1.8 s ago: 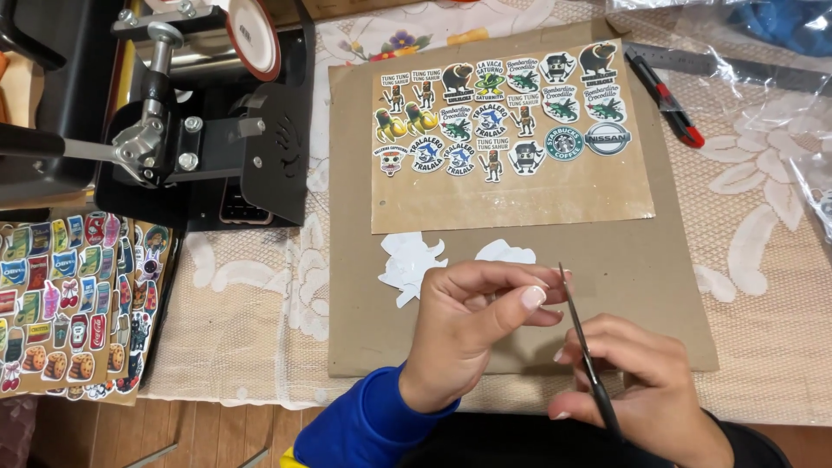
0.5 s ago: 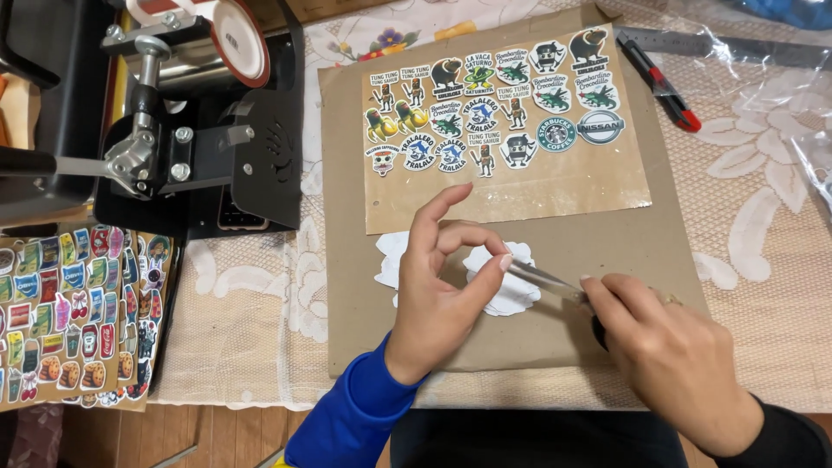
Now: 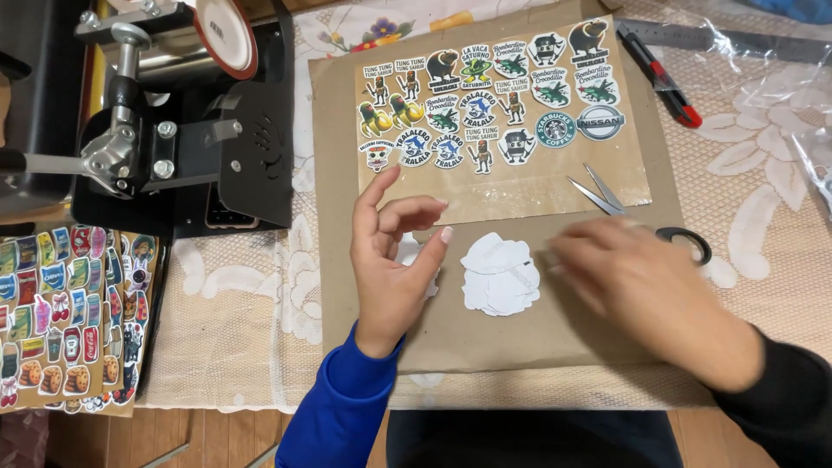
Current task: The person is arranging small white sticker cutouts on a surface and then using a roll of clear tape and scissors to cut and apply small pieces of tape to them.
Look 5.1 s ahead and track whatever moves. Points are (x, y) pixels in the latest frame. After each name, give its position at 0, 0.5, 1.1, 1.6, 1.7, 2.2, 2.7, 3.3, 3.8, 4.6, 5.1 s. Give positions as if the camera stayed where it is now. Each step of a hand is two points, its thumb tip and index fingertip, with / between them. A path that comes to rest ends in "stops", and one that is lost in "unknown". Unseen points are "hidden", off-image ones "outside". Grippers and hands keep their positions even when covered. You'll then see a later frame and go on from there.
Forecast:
elongated white sticker cutout: (497, 259) (500, 261) (494, 261) (489, 237) (494, 235) (498, 234) (510, 228) (485, 253) (393, 251) (390, 244) (390, 244)
rounded triangular white sticker cutout: (485, 246) (485, 246) (485, 246) (485, 246) (485, 246) (485, 246) (485, 246) (485, 246) (485, 246) (474, 239) (515, 240)
left hand: (447, 231)/(394, 170) (491, 284)/(491, 199) (474, 243)/(422, 170) (455, 237)/(399, 170) (473, 262)/(438, 176) (476, 258)/(444, 176) (488, 264)/(452, 184) (492, 252)/(423, 177) (387, 263)/(332, 196) (467, 269)/(437, 197) (481, 274)/(478, 269)
right hand: (557, 273)/(553, 252) (514, 272)/(520, 255) (519, 266)/(517, 240) (530, 235)/(522, 201) (532, 235)/(525, 198) (535, 236)/(532, 199) (535, 236)/(536, 204) (524, 260)/(522, 227) (508, 260)/(493, 237) (501, 268)/(498, 218) (530, 255)/(537, 252)

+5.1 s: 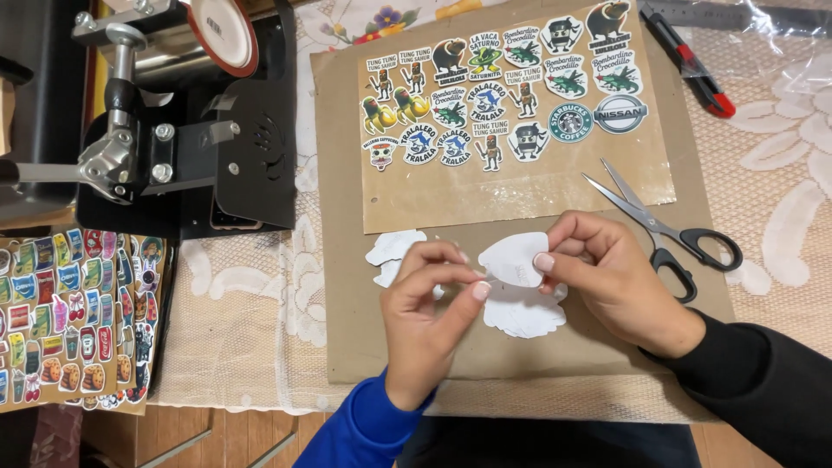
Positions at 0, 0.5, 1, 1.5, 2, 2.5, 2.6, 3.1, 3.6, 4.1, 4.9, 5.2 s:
rounded triangular white sticker cutout: (515, 259) (526, 250) (537, 239) (539, 238) (514, 254) (513, 261) (499, 257) (505, 253) (496, 268) (398, 259) (400, 243) (400, 243)
left hand: (484, 284)/(481, 279) (503, 279)/(516, 264) (519, 293)/(525, 252) (531, 301)/(527, 249) (519, 263)/(480, 209) (508, 258)/(474, 209) (499, 254)/(465, 203) (470, 249)/(447, 199) (489, 278)/(441, 215) (372, 274)/(372, 256) (445, 289)/(448, 254) (442, 290)/(448, 258)
right hand: (539, 261)/(547, 258) (547, 259)/(560, 262) (543, 254)/(569, 253) (544, 248)/(568, 253) (530, 264)/(537, 254) (531, 261)/(531, 247) (535, 252)/(534, 238) (529, 256)/(535, 214) (521, 271)/(529, 234) (514, 276)/(513, 269) (513, 271)/(513, 270) (536, 290)/(532, 281)

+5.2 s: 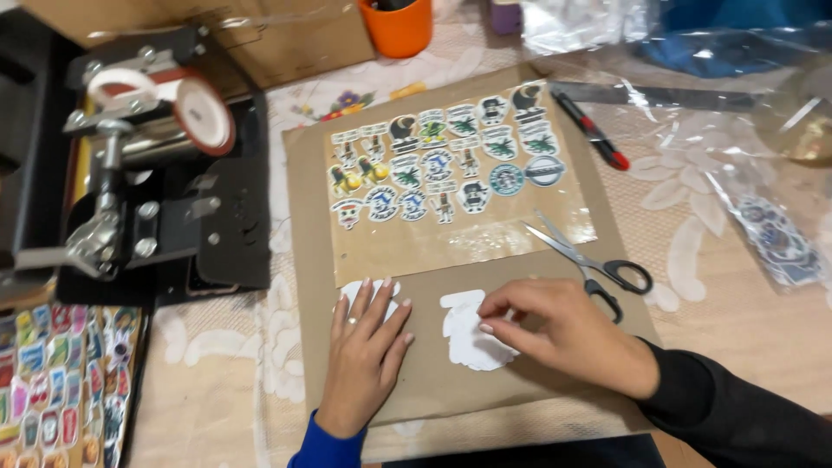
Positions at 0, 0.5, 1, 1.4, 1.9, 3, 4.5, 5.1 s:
roll of clear tape: (796, 114) (796, 114) outside (655, 136) (509, 212) (485, 250) (467, 296) (478, 243)
left hand: (408, 334)/(411, 305) (394, 321)/(395, 301) (377, 313)/(374, 296) (400, 214)/(429, 151) (339, 243)/(380, 195) (368, 251)/(407, 239) (360, 276)/(374, 284) (455, 226)/(449, 226)
right hand: (486, 327)/(482, 319) (805, 138)/outside outside (635, 234)/(636, 215) (541, 304)/(506, 280) (527, 345)/(490, 307) (523, 382)/(478, 353) (471, 316)/(508, 290)

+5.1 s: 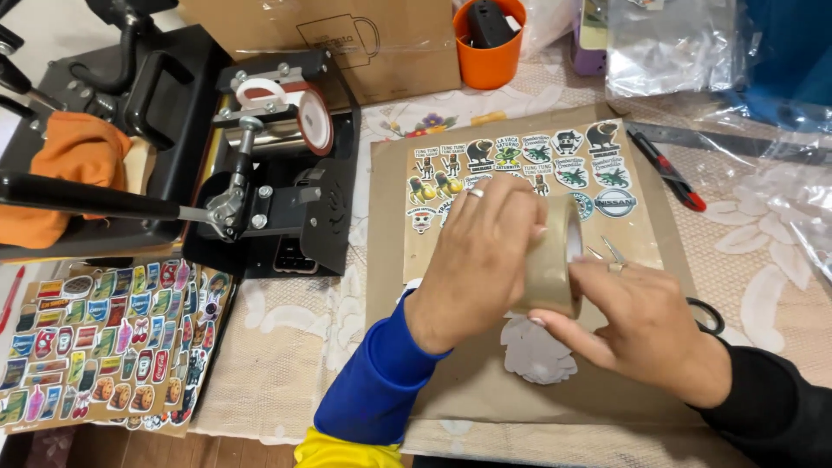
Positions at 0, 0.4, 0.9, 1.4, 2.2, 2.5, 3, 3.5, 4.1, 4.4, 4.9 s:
black-handled scissors: (640, 286) (640, 286) (640, 286) (640, 286) (640, 286) (640, 286) (640, 286) (679, 329) (661, 268) stops
roll of clear tape: (549, 256) (553, 273) (553, 275) (554, 280) (551, 270) (540, 282) (549, 305) (549, 302) (544, 294) stops
left hand: (538, 230)/(533, 229) (531, 223)/(531, 227) (523, 224)/(542, 201) (534, 238)/(537, 241) (527, 222)/(526, 230) (531, 229)/(533, 231) (553, 252)/(560, 271) (563, 232)/(563, 254) (566, 218)/(563, 234) (559, 214)/(564, 234) (570, 214)/(565, 235)
right hand: (537, 319)/(576, 300) (546, 310)/(576, 299) (538, 319)/(579, 309) (528, 328)/(576, 318) (531, 317)/(576, 304) (535, 303)/(561, 300) (608, 321)/(622, 276) (699, 354)/(689, 290) (684, 310)/(665, 257) (667, 298)/(659, 256) (666, 300)/(649, 258)

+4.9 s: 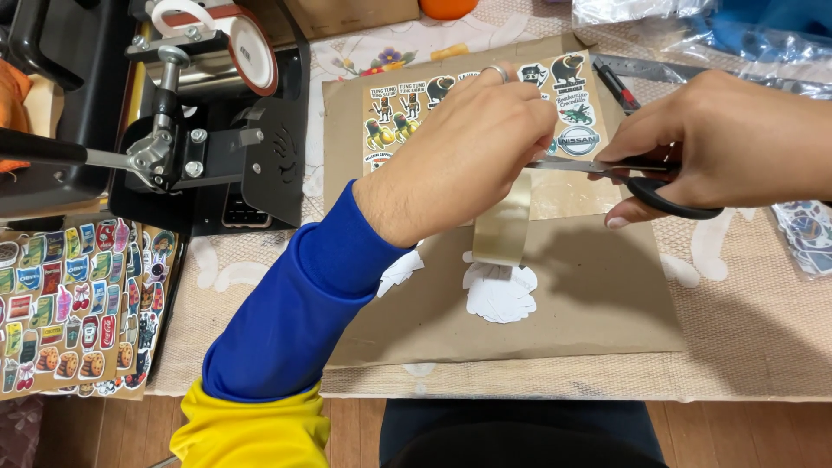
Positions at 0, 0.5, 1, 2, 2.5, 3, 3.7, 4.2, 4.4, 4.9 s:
black-handled scissors: (611, 168) (608, 168) (604, 169) (610, 168) (603, 165) (661, 166) (608, 169) stops
left hand: (526, 134)/(520, 157) (501, 122)/(523, 139) (351, 331)/(342, 287) (378, 282)/(347, 263) (519, 181)/(520, 165) (516, 163)/(520, 170) (528, 155)/(526, 160) stops
right hand: (621, 225)/(606, 183) (626, 215)/(599, 170) (612, 220)/(595, 177) (614, 214)/(598, 174) (625, 180)/(617, 149) (676, 248)/(662, 165) (615, 229)/(607, 176) stops

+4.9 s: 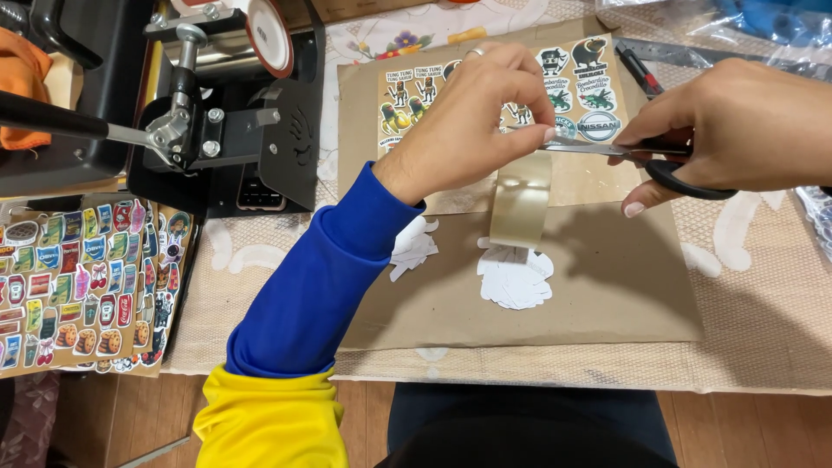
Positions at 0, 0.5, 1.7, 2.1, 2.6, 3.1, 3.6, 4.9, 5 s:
black-handled scissors: (623, 149) (623, 154) (617, 151) (675, 151) (642, 159) (621, 160) (619, 159) (617, 152) (616, 150)
left hand: (548, 131)/(545, 136) (549, 131)/(546, 134) (524, 149)/(571, 67) (535, 145)/(565, 56) (530, 143)/(565, 62) (537, 145)/(571, 68) (535, 143)/(571, 70) (270, 192)/(177, 155) (271, 189)/(176, 152)
right hand: (633, 208)/(622, 160) (632, 214)/(623, 163) (636, 193)/(632, 149) (675, 214)/(682, 143) (655, 216)/(649, 167) (635, 215)/(624, 169) (636, 214)/(622, 166) (631, 199)/(617, 155) (631, 198)/(619, 156)

